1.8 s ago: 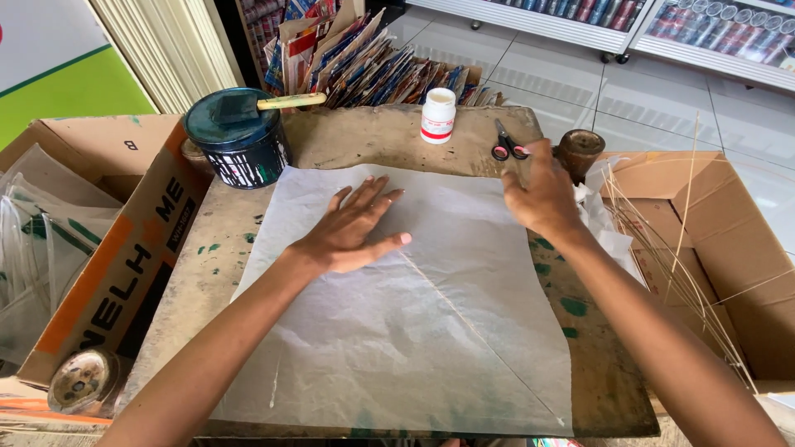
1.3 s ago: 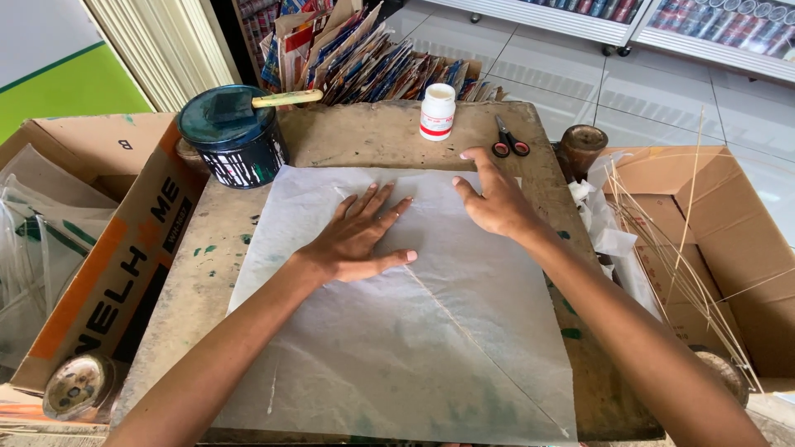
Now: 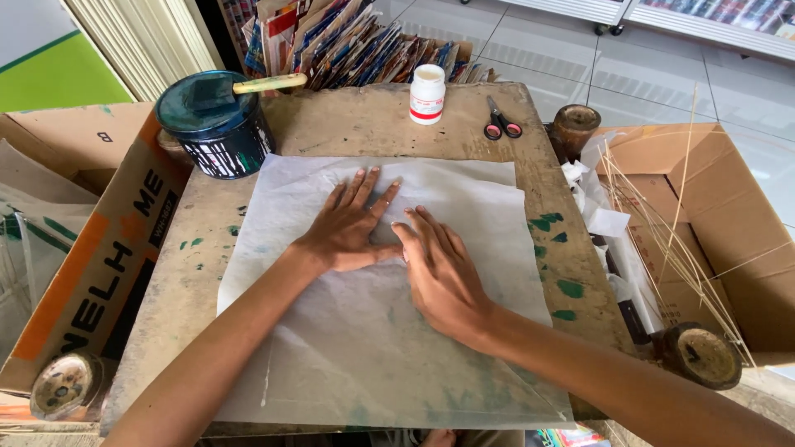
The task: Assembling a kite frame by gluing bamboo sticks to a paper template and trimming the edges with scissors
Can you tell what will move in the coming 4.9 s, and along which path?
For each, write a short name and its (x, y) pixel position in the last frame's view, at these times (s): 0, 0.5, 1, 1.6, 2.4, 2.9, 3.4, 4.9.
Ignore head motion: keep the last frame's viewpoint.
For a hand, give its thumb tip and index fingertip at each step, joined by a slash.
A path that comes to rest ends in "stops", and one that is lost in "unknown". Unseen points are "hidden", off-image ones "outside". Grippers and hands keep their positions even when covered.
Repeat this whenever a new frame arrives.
left hand: (412, 254)/(398, 186) (411, 249)/(411, 189) (436, 289)/(422, 227) (440, 284)/(427, 220) (476, 304)/(509, 244) (477, 310)/(511, 251) (462, 254)/(458, 190) (398, 215)/(362, 163)
right hand: (412, 256)/(395, 229) (456, 309)/(444, 282) (436, 256)/(425, 217) (511, 156)/(512, 110) (507, 157)/(505, 108) (506, 152)/(512, 100) (503, 152)/(505, 107) (406, 185)/(406, 153)

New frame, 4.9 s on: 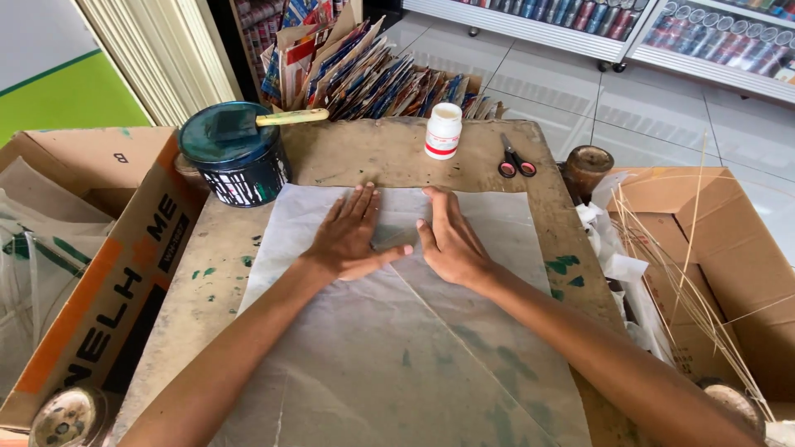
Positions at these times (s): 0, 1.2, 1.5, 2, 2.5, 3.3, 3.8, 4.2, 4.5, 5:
translucent white kite paper sheet: (404, 313) (400, 318) (400, 318) (396, 318) (397, 317) (403, 334) stops
left hand: (413, 252)/(378, 197) (400, 250)/(378, 199) (442, 302)/(427, 235) (512, 365)/(493, 282) (532, 403)/(524, 312) (557, 435)/(545, 339) (562, 435)/(549, 339) (562, 430)/(552, 339) (562, 432)/(555, 341) outside/(562, 349)
right hand: (422, 221)/(423, 189) (427, 240)/(430, 199) (434, 213)/(427, 178) (470, 211)/(477, 169) (557, 322)/(569, 270) outside/(595, 381) outside/(598, 398) outside/(607, 394) outside/(608, 399) outside/(605, 383)

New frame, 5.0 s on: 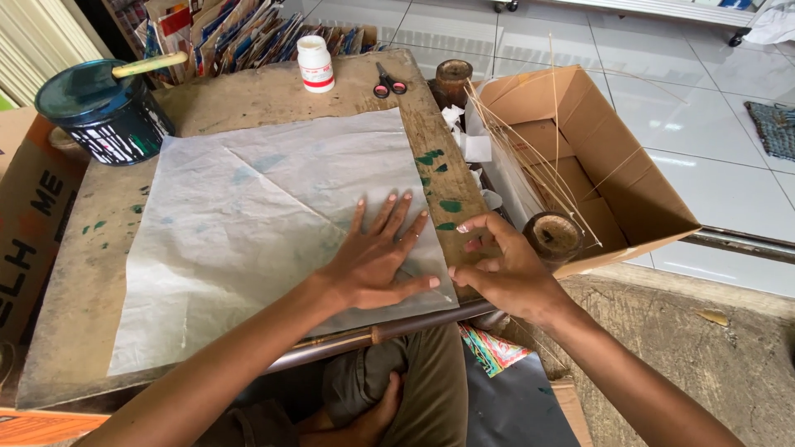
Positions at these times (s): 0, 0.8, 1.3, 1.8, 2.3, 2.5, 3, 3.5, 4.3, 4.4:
translucent white kite paper sheet: (284, 223) (282, 223) (286, 225) (288, 224) (286, 216) (288, 216) (291, 218) (295, 224) (298, 230) (301, 230)
left hand: (443, 282)/(428, 216) (455, 291)/(424, 222) (455, 313)/(443, 249) (397, 277)/(419, 249) (339, 252)/(354, 239) (321, 236)/(336, 219) (343, 235)/(347, 200) (312, 213)/(283, 179) (215, 256)/(215, 239) (188, 286)/(194, 264)
right hand: (456, 280)/(460, 231) (433, 180)/(443, 147) (367, 159)/(354, 139) (325, 166)/(309, 148) (333, 176)/(315, 156) (336, 197)/(309, 179) (339, 155)/(328, 131) (324, 169)/(310, 138) (235, 183)/(217, 156) (228, 191)/(210, 167)

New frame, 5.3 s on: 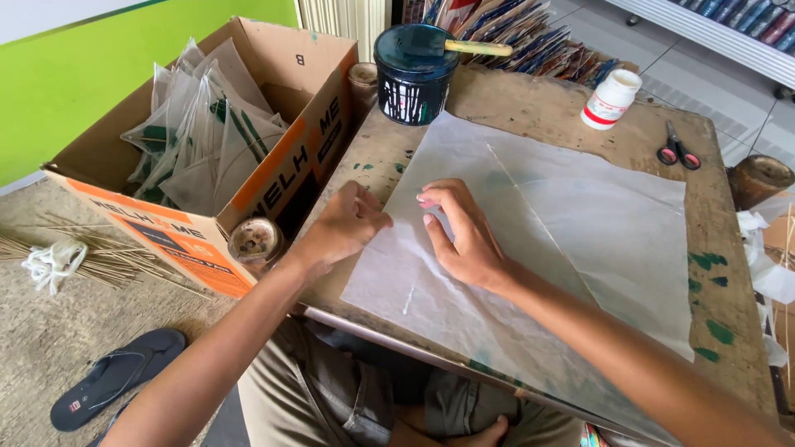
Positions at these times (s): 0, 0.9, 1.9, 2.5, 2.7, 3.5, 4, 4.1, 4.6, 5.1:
left hand: (397, 221)/(380, 209) (386, 302)/(361, 264) (394, 300)/(360, 265) (383, 305)/(346, 265) (372, 301)/(342, 260) (379, 290)/(388, 281) (473, 234)/(465, 194) (486, 238)/(476, 197) (531, 260)/(496, 205) (496, 283)/(450, 226)
right hand: (429, 216)/(419, 200) (430, 212)/(425, 191) (442, 201)/(441, 176) (443, 197)/(449, 171) (434, 206)/(439, 177) (424, 219)/(420, 191) (495, 185)/(504, 163) (499, 188)/(511, 164) (526, 190)/(529, 160) (498, 199)/(497, 173)

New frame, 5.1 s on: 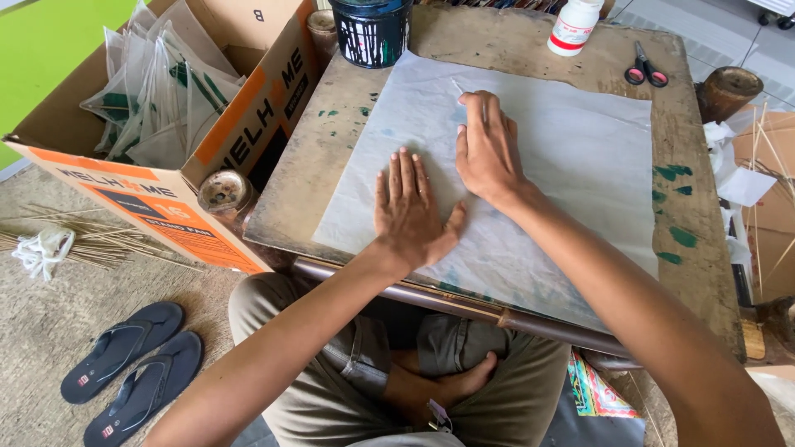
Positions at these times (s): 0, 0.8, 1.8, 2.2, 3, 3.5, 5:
left hand: (464, 210)/(417, 161) (436, 286)/(383, 222) (432, 222)/(427, 179) (482, 170)/(481, 132) (494, 121)/(472, 89) (496, 121)/(478, 88) (464, 91)/(450, 66)
right hand: (464, 130)/(460, 103) (462, 132)/(466, 103) (461, 156)/(466, 123) (507, 136)/(513, 108) (519, 158)/(525, 130) (523, 138)/(527, 107) (488, 166)/(480, 129)

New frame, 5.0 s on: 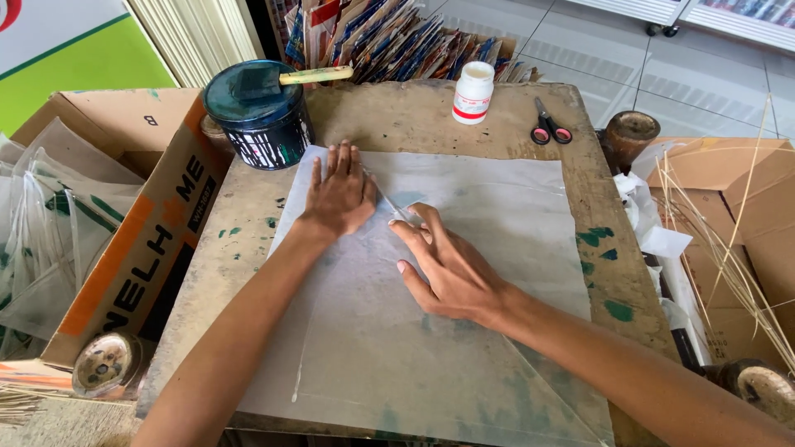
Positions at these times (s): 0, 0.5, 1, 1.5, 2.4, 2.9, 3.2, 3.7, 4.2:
left hand: (373, 179)/(356, 152) (404, 200)/(398, 169) (411, 205)/(409, 173) (492, 235)/(482, 189) (567, 243)/(559, 193) (552, 237)/(558, 189) (549, 233)/(560, 190) (539, 221)/(551, 184) (541, 222)/(554, 186)
right hand: (406, 267)/(390, 230) (416, 257)/(401, 220) (419, 293)/(410, 254) (514, 213)/(513, 173) (588, 182)/(588, 136) (599, 180)/(604, 135) (594, 179)/(604, 139) (568, 168)/(571, 119) (564, 158)/(586, 107)

